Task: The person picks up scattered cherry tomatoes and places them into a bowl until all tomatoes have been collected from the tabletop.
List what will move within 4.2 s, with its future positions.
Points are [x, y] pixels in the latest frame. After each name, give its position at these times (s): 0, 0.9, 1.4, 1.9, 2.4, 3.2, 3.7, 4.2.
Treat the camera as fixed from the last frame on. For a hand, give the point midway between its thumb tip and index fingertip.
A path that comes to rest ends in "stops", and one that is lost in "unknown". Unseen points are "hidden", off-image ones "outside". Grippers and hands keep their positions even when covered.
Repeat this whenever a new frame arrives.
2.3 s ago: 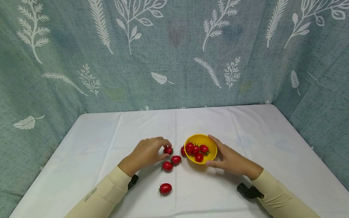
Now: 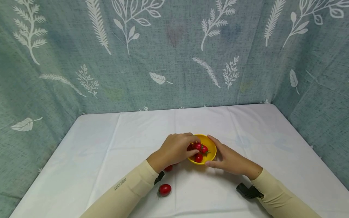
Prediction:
left hand: [192, 148] [194, 151] [188, 149] [177, 146] [177, 150] [177, 154] stops

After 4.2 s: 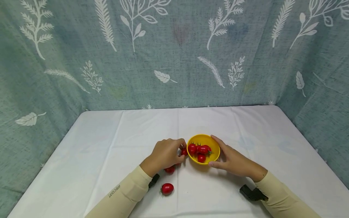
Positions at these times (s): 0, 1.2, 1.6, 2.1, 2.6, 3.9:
red cherry tomato: [184, 151] [184, 142] [185, 140] [189, 142] [197, 144] [201, 148]
left hand: [179, 153] [177, 143] [178, 141] [183, 143] [190, 145] [192, 146]

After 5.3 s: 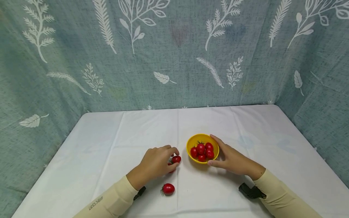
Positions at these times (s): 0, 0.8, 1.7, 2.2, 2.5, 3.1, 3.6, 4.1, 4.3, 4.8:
red cherry tomato: [177, 159] [177, 160] [183, 146] [191, 141] [194, 141] stops
left hand: [171, 160] [172, 160] [178, 147] [186, 142] [189, 142] [190, 145] [189, 143] [176, 147] [171, 151] [163, 162]

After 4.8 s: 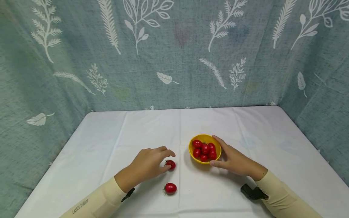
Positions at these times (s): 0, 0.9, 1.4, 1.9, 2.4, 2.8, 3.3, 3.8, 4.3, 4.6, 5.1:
red cherry tomato: [171, 165] [171, 164] [177, 157] [189, 148] [197, 146] [198, 147] [197, 148] stops
left hand: [165, 161] [164, 164] [171, 158] [183, 149] [191, 147] [192, 149] [192, 149] [188, 149] [175, 156] [168, 162] [167, 178]

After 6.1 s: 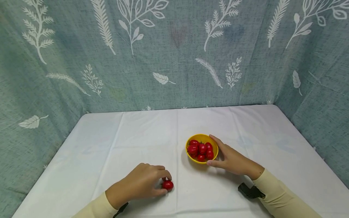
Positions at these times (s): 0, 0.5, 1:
red cherry tomato: [167, 185] [175, 172] [195, 156]
left hand: [161, 186] [169, 173] [189, 157]

